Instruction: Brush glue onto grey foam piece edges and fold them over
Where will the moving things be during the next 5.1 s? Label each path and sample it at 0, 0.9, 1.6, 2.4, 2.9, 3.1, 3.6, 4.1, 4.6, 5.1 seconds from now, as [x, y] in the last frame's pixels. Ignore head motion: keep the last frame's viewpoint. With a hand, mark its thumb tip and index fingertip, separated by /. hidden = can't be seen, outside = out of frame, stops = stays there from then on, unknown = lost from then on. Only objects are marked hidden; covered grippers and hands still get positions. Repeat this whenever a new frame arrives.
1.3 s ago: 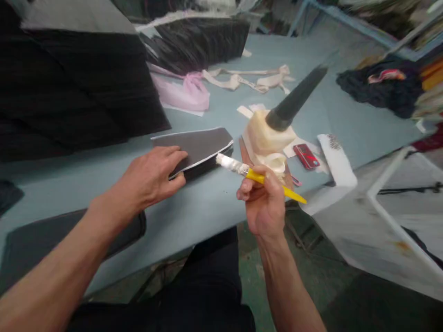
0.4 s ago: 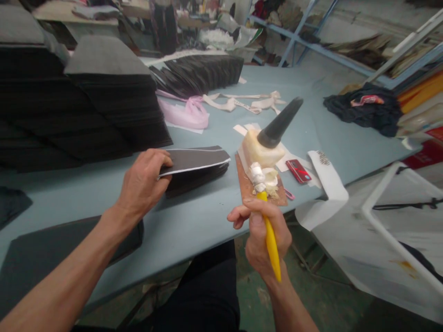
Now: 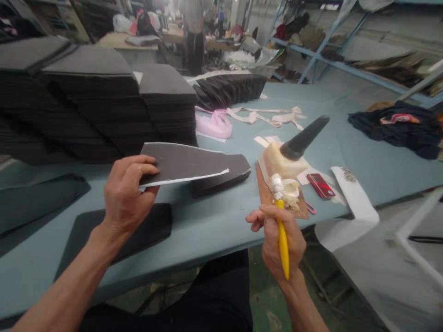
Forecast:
yellow-handled glue brush: [282, 226] [232, 206] [192, 231] [107, 227] [161, 223] [162, 220] [169, 209] [171, 212] stops
grey foam piece: [181, 163] [121, 226] [79, 268] outside [58, 226] [68, 229] [110, 229] [114, 231] [117, 234] [119, 233]
left hand: [155, 175]/[155, 174] [71, 261]/[68, 254] [45, 290]/[48, 289] outside outside outside [66, 243]/[72, 234] [76, 242]/[82, 234] [80, 244]/[86, 239] [80, 241]/[86, 238]
right hand: [266, 217]/[257, 213] [183, 221]/[187, 235] [151, 253]/[159, 278] [90, 218]/[104, 232] [127, 220]/[152, 218] [135, 219]/[153, 221] [152, 215]/[162, 215] [156, 218]/[167, 216] stops

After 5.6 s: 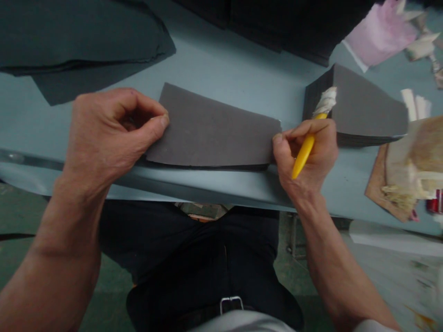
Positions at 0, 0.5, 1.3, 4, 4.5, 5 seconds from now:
yellow-handled glue brush: [313, 134] [313, 134] [313, 133] [294, 129] [299, 134] [304, 135]
right hand: [276, 136]/[290, 140] [274, 136]/[289, 142] [274, 138]/[287, 142] [261, 144]/[268, 143] [266, 147]/[271, 148] [263, 149]/[272, 149]

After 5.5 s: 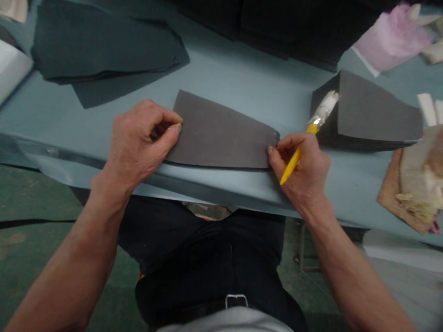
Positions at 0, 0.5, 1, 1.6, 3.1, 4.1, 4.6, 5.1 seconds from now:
yellow-handled glue brush: [308, 137] [302, 144] [296, 142] [296, 144] [253, 137] [238, 139] [253, 153] [260, 158]
grey foam piece: [220, 135] [218, 135] [218, 135] [229, 136] [220, 137] [212, 131] [217, 136] [211, 139]
left hand: [177, 126]/[178, 127] [174, 125]/[176, 127] [170, 116]/[171, 119] [213, 136]/[217, 130] [209, 139]/[217, 124] [196, 141]/[212, 127] [198, 136]/[205, 119] [109, 47]/[81, 21]
right hand: [270, 149]/[278, 150] [271, 147]/[275, 149] [268, 147]/[271, 149] [269, 145]/[272, 148] [240, 140]/[233, 141] [230, 140]/[223, 137] [247, 152]/[238, 150] [253, 155]/[245, 156]

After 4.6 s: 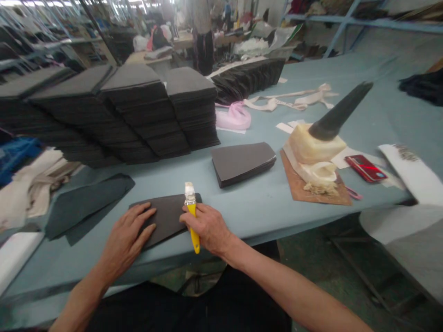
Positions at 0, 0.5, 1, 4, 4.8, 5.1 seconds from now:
yellow-handled glue brush: [192, 217] [194, 219] [198, 218] [119, 173] [190, 187] [207, 191]
dark fabric panel: [89, 204] [89, 204] [100, 194] [64, 222] [143, 213] [157, 219]
left hand: [150, 227]/[156, 211] [93, 207]/[82, 201] [102, 202]/[94, 201] unknown
right hand: [185, 220]/[181, 221] [187, 221]/[184, 224] [189, 218]/[185, 222] [112, 186]/[107, 184] [179, 193]/[183, 193] [192, 200]/[200, 198]

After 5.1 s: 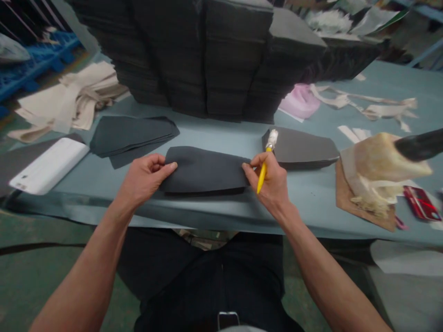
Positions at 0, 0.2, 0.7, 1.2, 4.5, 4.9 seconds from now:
yellow-handled glue brush: [267, 161] [262, 168] [263, 169] [264, 168] [262, 167] [271, 176]
left hand: [180, 166]/[171, 171] [183, 170]/[173, 176] [182, 171]/[169, 178] [182, 172]/[169, 180] unknown
right hand: [245, 165]/[252, 167] [243, 171]/[251, 173] [244, 172]/[252, 174] [244, 170]/[254, 173] [245, 170]/[248, 174] [251, 179]/[252, 183]

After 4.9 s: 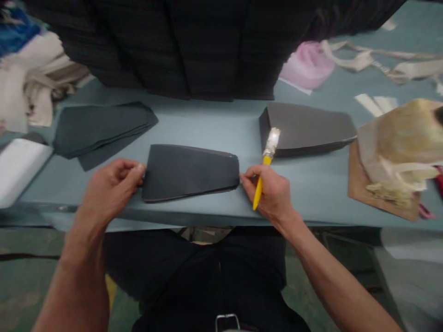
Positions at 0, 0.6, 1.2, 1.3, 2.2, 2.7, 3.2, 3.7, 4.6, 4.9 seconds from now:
yellow-handled glue brush: [265, 169] [267, 167] [263, 168] [264, 168] [307, 193] [304, 189] [301, 187] [300, 187] [339, 203] [381, 193]
left hand: [144, 169]/[139, 173] [141, 177]/[142, 182] [139, 177]/[140, 180] [137, 176]/[139, 178] [211, 179]/[209, 170] [211, 179]/[212, 168] [210, 177]/[213, 170] [210, 176]/[209, 169] [237, 165]/[243, 153] [282, 138]/[279, 133]
right hand: [241, 174]/[244, 179] [241, 177]/[245, 179] [239, 179]/[243, 180] [240, 178]/[243, 180] [275, 196]/[280, 201] [274, 192]/[278, 197] [271, 192]/[276, 197] [271, 192]/[275, 197] [318, 206]/[307, 198] [397, 199]/[347, 175]

